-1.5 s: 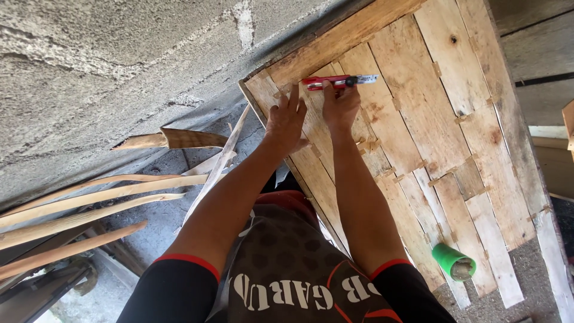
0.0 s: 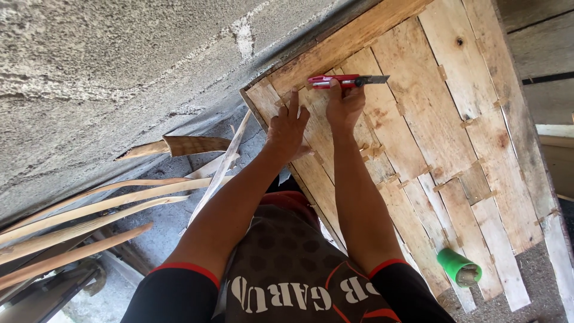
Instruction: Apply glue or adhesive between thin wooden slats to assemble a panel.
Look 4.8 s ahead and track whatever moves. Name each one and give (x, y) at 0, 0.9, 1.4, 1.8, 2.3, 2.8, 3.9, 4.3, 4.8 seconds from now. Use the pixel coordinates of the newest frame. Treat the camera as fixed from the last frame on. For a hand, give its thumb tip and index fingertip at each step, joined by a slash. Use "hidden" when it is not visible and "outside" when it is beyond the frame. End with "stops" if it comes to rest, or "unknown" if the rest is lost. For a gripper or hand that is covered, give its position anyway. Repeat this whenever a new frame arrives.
red utility knife: (346, 81) (373, 68) (379, 68) (375, 70) (384, 70) (412, 68) (403, 64) (476, 114) (465, 109)
left hand: (311, 156)/(300, 107) (309, 157)/(311, 102) (312, 157)/(312, 103) (312, 158)/(312, 104) (311, 158)/(312, 105) (311, 159)/(313, 105) (310, 160)/(312, 108) (323, 137)/(316, 109) (324, 131)/(312, 108)
right hand: (334, 80)/(340, 78) (360, 65)/(367, 68) (367, 64)/(376, 65) (363, 68)/(371, 69) (370, 65)/(378, 67) (401, 60)/(405, 65) (390, 61)/(398, 64) (471, 104)/(478, 109) (459, 98)/(460, 106)

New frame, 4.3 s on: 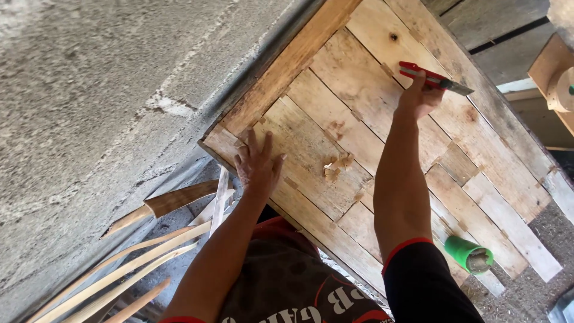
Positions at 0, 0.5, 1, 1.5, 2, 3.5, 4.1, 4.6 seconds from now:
red utility knife: (433, 79) (419, 79) (416, 85) (416, 93) (411, 91) (385, 24) (378, 23) outside
left hand: (285, 156)/(268, 132) (285, 150)/(266, 131) (285, 152)/(265, 135) (282, 152)/(265, 133) (284, 153)/(264, 133) (284, 145)/(266, 127) stops
right hand: (424, 71)/(434, 73) (408, 71)/(414, 78) (406, 78)/(409, 86) (409, 84)/(410, 91) (402, 83)/(403, 90) (374, 18)/(379, 24) (367, 19)/(373, 24) outside

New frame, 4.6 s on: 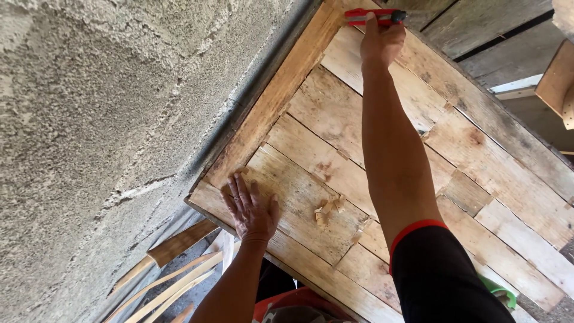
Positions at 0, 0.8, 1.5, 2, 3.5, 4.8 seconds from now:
red utility knife: (380, 17) (424, 75) (427, 83) (443, 102) (467, 145) (448, 156)
right hand: (371, 13)/(381, 19) (417, 69)/(427, 77) (418, 77)/(422, 84) (432, 94)/(437, 103) (462, 138)/(467, 146) (436, 148)/(445, 153)

